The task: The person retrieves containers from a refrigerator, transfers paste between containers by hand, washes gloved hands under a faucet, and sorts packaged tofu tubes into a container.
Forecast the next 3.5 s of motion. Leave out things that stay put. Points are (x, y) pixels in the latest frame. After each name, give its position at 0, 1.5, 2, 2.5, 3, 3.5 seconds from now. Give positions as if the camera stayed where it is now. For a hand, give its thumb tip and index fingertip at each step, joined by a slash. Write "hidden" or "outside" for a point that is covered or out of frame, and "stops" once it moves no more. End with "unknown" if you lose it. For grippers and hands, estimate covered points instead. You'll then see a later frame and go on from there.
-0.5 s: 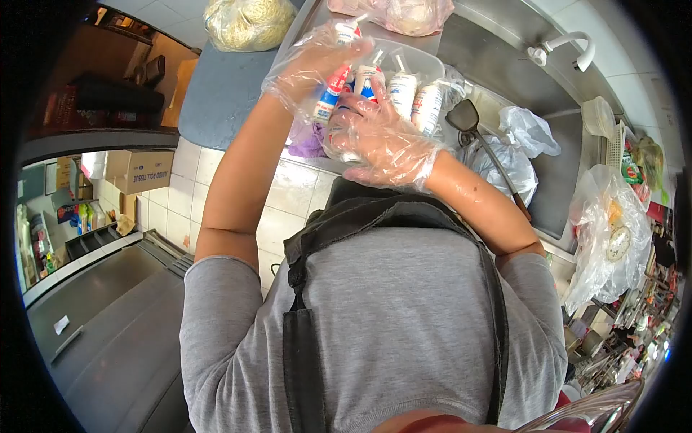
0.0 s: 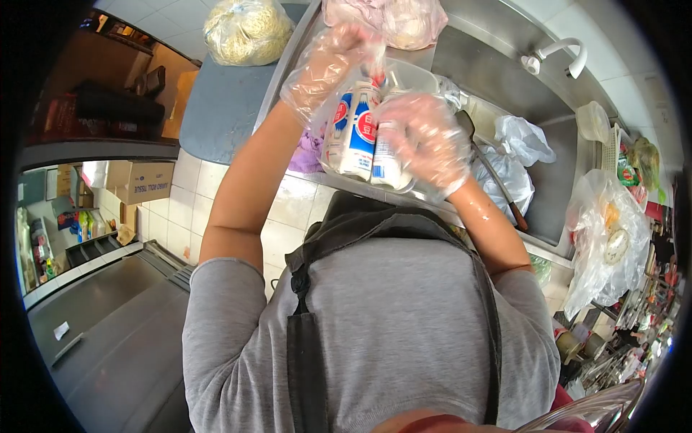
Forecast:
clear plastic container: (381, 119) (416, 125) (417, 118) stops
white tofu tube with red and blue label: hidden (432, 115) (478, 103) (463, 160) (472, 167) (476, 111)
white tofu tube with red and blue label: hidden (446, 85) (448, 61) (462, 87) (456, 115) (452, 92)
left hand: (368, 47)/(366, 33) (423, 131)/(427, 78) (487, 117)/(454, 40) (475, 106)/(450, 69) (445, 108)/(439, 85) (413, 140)/(417, 130)
right hand: (382, 136)/(381, 117) (444, 96)/(449, 64) (488, 80)/(453, 67) (470, 119)/(472, 95) (453, 180)/(454, 169) (446, 123)/(452, 94)

